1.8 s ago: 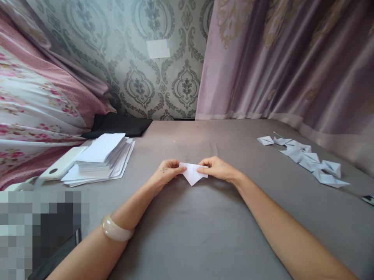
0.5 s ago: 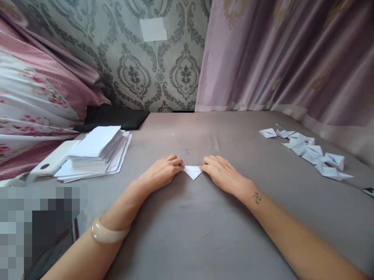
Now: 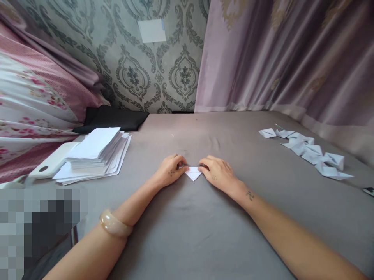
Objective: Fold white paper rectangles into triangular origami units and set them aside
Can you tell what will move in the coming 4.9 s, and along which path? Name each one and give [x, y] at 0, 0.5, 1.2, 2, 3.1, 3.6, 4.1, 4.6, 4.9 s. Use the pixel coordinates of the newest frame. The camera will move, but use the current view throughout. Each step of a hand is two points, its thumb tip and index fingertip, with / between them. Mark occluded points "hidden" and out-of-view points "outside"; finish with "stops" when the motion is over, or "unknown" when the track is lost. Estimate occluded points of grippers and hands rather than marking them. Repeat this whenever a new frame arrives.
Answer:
folded white origami paper: [193, 173] [193, 176] [200, 160] [192, 168] [197, 162] [197, 177] [180, 161] stops
left hand: [188, 168]/[185, 166] [187, 171]/[186, 172] [188, 163]/[191, 162] [189, 162]/[186, 167] [186, 167]/[183, 174] [197, 166]/[198, 166] [176, 152]/[177, 153] [175, 152]/[177, 151] [176, 153]/[178, 149]
right hand: [201, 166]/[200, 167] [198, 173]/[197, 172] [194, 163]/[195, 154] [195, 161]/[195, 164] [205, 151]/[204, 153] [196, 158]/[192, 160] [179, 153]/[181, 152] [183, 157]/[175, 150] [182, 157]/[174, 147]

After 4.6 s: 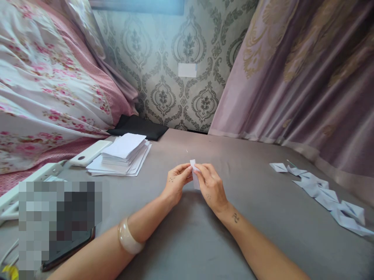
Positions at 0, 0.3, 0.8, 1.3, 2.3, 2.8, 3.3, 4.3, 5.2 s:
folded white origami paper: [195, 175] [195, 175] [194, 177] [194, 179] [196, 181] [195, 181] [197, 182] [193, 184] [194, 184]
left hand: [193, 167]/[194, 166] [194, 167]/[195, 164] [195, 169]/[194, 163] [197, 171]/[196, 165] [198, 171]/[198, 166] [198, 171]/[199, 168] [200, 171]/[200, 169] [196, 168]/[194, 169] [195, 169]/[193, 171]
right hand: [199, 172]/[193, 165] [198, 173]/[192, 162] [197, 174]/[192, 163] [198, 170]/[193, 168] [200, 169]/[196, 168] [198, 169]/[194, 168] [199, 169]/[195, 172] [194, 171]/[191, 171] [194, 171]/[194, 169]

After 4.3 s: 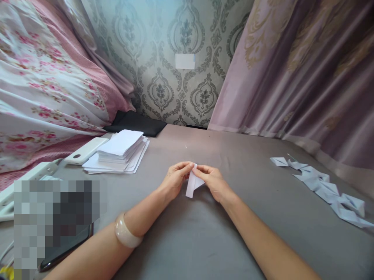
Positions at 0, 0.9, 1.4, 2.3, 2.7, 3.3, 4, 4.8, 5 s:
folded white origami paper: [193, 181] [194, 181] [191, 181] [192, 182] [195, 183] [196, 185] [189, 179] [204, 163] [204, 165]
left hand: [195, 164]/[194, 165] [194, 166]/[192, 167] [193, 167]/[192, 168] [195, 166]/[194, 167] [197, 168]/[195, 169] [197, 170]/[195, 171] [187, 167]/[185, 167] [198, 174]/[197, 174] [199, 175]/[197, 177]
right hand: [193, 168]/[190, 167] [194, 168]/[194, 165] [193, 170]/[190, 165] [199, 172]/[191, 167] [195, 167]/[193, 173] [194, 172]/[195, 174] [199, 181]/[185, 170] [199, 166]/[199, 167] [199, 167]/[201, 168]

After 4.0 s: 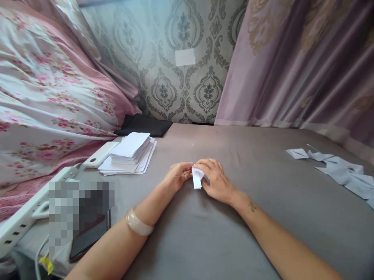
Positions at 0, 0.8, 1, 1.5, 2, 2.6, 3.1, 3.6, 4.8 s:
folded white origami paper: [198, 177] [212, 160] [212, 162] [207, 167] [200, 174] [199, 174] [199, 174] [202, 177] [204, 177]
left hand: [194, 165]/[192, 165] [206, 171]/[205, 172] [207, 172]/[205, 175] [203, 164]/[203, 165] [199, 162]/[198, 163] [201, 164]/[200, 163] [202, 166]/[200, 159] [206, 168]/[206, 161] [207, 168]/[207, 161]
right hand: [207, 179]/[193, 168] [206, 163]/[206, 165] [207, 164]/[209, 165] [204, 167]/[204, 169] [202, 167]/[204, 163] [202, 170]/[197, 161] [203, 169]/[197, 161] [205, 165]/[203, 166] [205, 164]/[202, 165]

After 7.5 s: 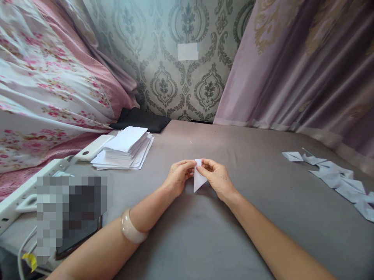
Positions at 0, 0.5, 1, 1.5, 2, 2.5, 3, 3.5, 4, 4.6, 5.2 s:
folded white origami paper: [199, 176] [196, 177] [195, 178] [196, 178] [195, 177] [198, 178] [200, 180] [201, 176] [207, 171] [204, 172] [198, 164]
left hand: [198, 163]/[197, 164] [198, 163]/[196, 164] [197, 163]/[196, 165] [197, 164]/[197, 165] [199, 161]/[199, 162] [202, 163]/[199, 165] [202, 164]/[200, 166] [200, 160]/[201, 164] [206, 168]/[205, 168] [209, 174]/[206, 170] [196, 168]/[199, 165]
right hand: [197, 166]/[196, 161] [196, 167]/[194, 160] [197, 168]/[192, 160] [200, 170]/[191, 160] [204, 170]/[192, 162] [199, 163]/[198, 168] [200, 164]/[200, 168] [201, 165]/[201, 166] [209, 161]/[208, 162] [205, 163]/[204, 165] [199, 168]/[201, 158]

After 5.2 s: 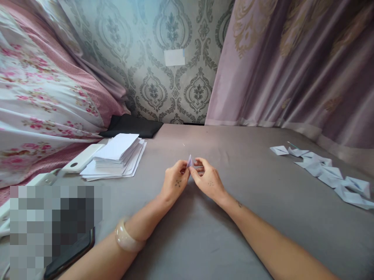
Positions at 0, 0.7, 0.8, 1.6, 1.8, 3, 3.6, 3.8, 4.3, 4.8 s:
folded white origami paper: [191, 166] [191, 168] [191, 167] [188, 167] [188, 167] [195, 174] [197, 170] [197, 174] [207, 187] [207, 188]
left hand: [189, 170]/[192, 166] [192, 167]/[193, 162] [192, 167]/[192, 161] [189, 162]/[188, 161] [189, 162]/[188, 160] [191, 161]/[193, 166] [196, 167]/[194, 170] [198, 170]/[195, 173] [205, 186]/[203, 185] [204, 191]/[209, 194]
right hand: [191, 169]/[193, 159] [198, 169]/[191, 162] [198, 168]/[192, 160] [200, 171]/[191, 158] [198, 161]/[192, 164] [196, 163]/[194, 165] [198, 160]/[195, 163] [198, 169]/[197, 172] [213, 186]/[210, 183] [213, 187]/[204, 183]

